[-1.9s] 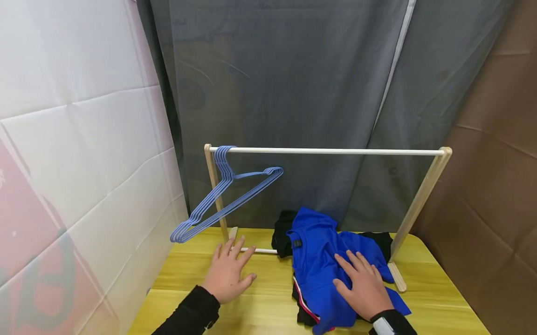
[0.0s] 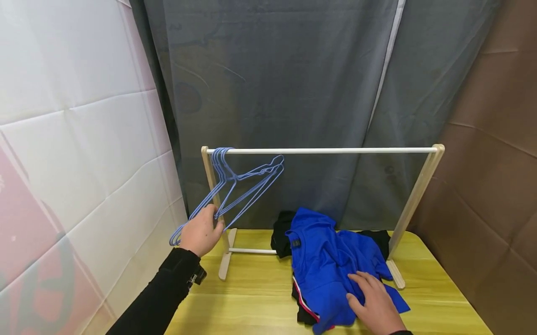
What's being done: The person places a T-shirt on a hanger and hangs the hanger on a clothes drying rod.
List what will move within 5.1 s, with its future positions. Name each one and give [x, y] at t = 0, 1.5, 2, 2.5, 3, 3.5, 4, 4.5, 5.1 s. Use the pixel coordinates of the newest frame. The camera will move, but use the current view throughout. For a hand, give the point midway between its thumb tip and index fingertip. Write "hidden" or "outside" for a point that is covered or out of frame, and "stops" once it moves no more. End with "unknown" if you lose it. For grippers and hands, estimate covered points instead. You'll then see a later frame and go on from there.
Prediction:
blue T-shirt: [331, 264] [331, 264] [331, 264] [331, 264] [331, 264] [323, 249] [317, 260] [323, 266] [323, 269]
blue wire hanger: [239, 196] [244, 197] [250, 198] [267, 210] [267, 214] [268, 216] [269, 217] [273, 221] [278, 229]
left hand: [226, 218] [238, 220] [241, 226] [253, 238] [255, 243] [254, 245] [254, 247] [256, 251] [258, 257]
right hand: [353, 286] [351, 286] [334, 260] [299, 225] [300, 231] [309, 232] [324, 233] [337, 227] [342, 235]

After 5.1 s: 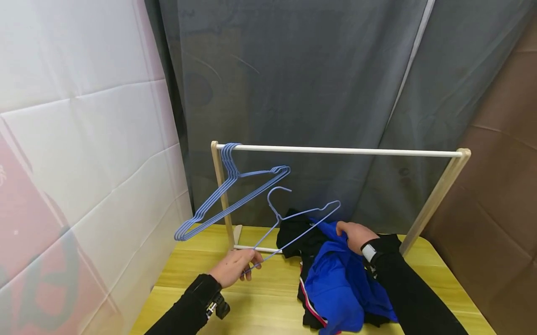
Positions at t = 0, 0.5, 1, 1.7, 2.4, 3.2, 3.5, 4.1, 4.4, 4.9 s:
blue T-shirt: [341, 279] [348, 280] [349, 281] [349, 285] [355, 290] [368, 307] [384, 327] [378, 333] [371, 324] [358, 310]
blue wire hanger: [286, 230] [288, 233] [292, 241] [294, 243] [291, 241] [300, 240] [310, 243] [316, 243] [322, 243] [338, 235]
left hand: [265, 258] [265, 262] [266, 268] [266, 268] [264, 266] [272, 265] [281, 267] [288, 267] [291, 264] [288, 253]
right hand: [352, 238] [354, 228] [356, 214] [351, 221] [354, 225] [341, 231] [327, 236] [319, 239] [327, 239] [339, 224]

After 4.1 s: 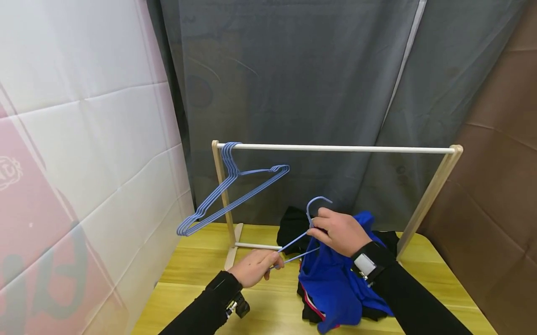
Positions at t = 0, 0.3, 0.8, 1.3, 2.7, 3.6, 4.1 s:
blue T-shirt: [340, 277] [340, 277] [340, 277] [340, 278] [332, 268] [326, 264] [332, 262]
blue wire hanger: [314, 238] [320, 238] [335, 230] [333, 229] [355, 229] [335, 231] [331, 233]
left hand: [287, 262] [290, 259] [287, 247] [311, 265] [280, 241] [302, 241] [308, 236]
right hand: [317, 234] [324, 234] [336, 219] [336, 219] [363, 219] [340, 222] [339, 229]

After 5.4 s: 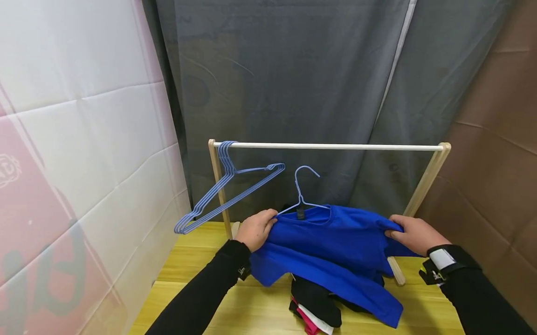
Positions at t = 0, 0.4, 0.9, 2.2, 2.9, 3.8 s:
blue T-shirt: [327, 248] [328, 248] [330, 260] [347, 257] [383, 253] [389, 247]
blue wire hanger: [302, 212] [306, 213] [322, 225] [357, 207] [405, 190] [417, 191]
left hand: [285, 219] [288, 222] [298, 228] [332, 238] [399, 231] [377, 242]
right hand: [394, 233] [389, 222] [350, 223] [357, 196] [411, 171] [431, 184]

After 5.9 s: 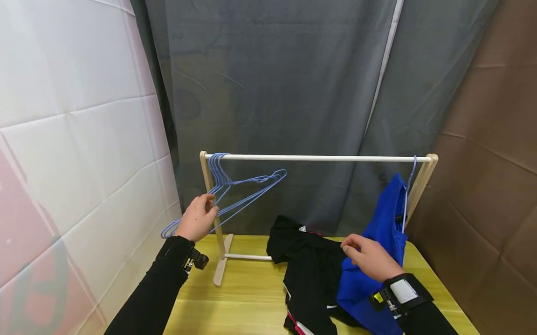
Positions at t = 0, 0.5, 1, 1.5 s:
left hand: [222, 203] [229, 217] [232, 216] [240, 222]
right hand: [348, 248] [344, 252] [342, 255] [335, 257]

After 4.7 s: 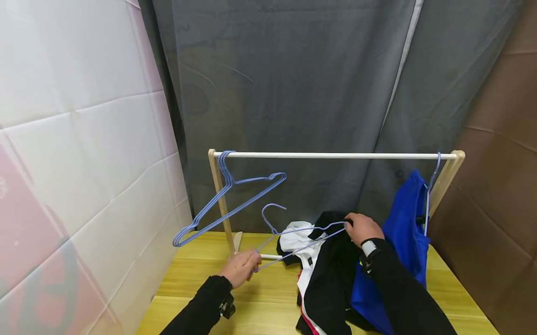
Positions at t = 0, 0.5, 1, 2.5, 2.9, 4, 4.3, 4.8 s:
blue wire hanger: [285, 242] [291, 241] [292, 240] [292, 236] [301, 237] [315, 232] [318, 233] [335, 235]
black T-shirt: [331, 274] [333, 273] [333, 274] [327, 277] [323, 277] stops
left hand: [265, 261] [270, 259] [271, 258] [276, 251] [282, 253] [312, 278] [307, 281] [292, 282]
right hand: [351, 221] [347, 219] [350, 223] [324, 220] [306, 225] [314, 217] [318, 217] [338, 215]

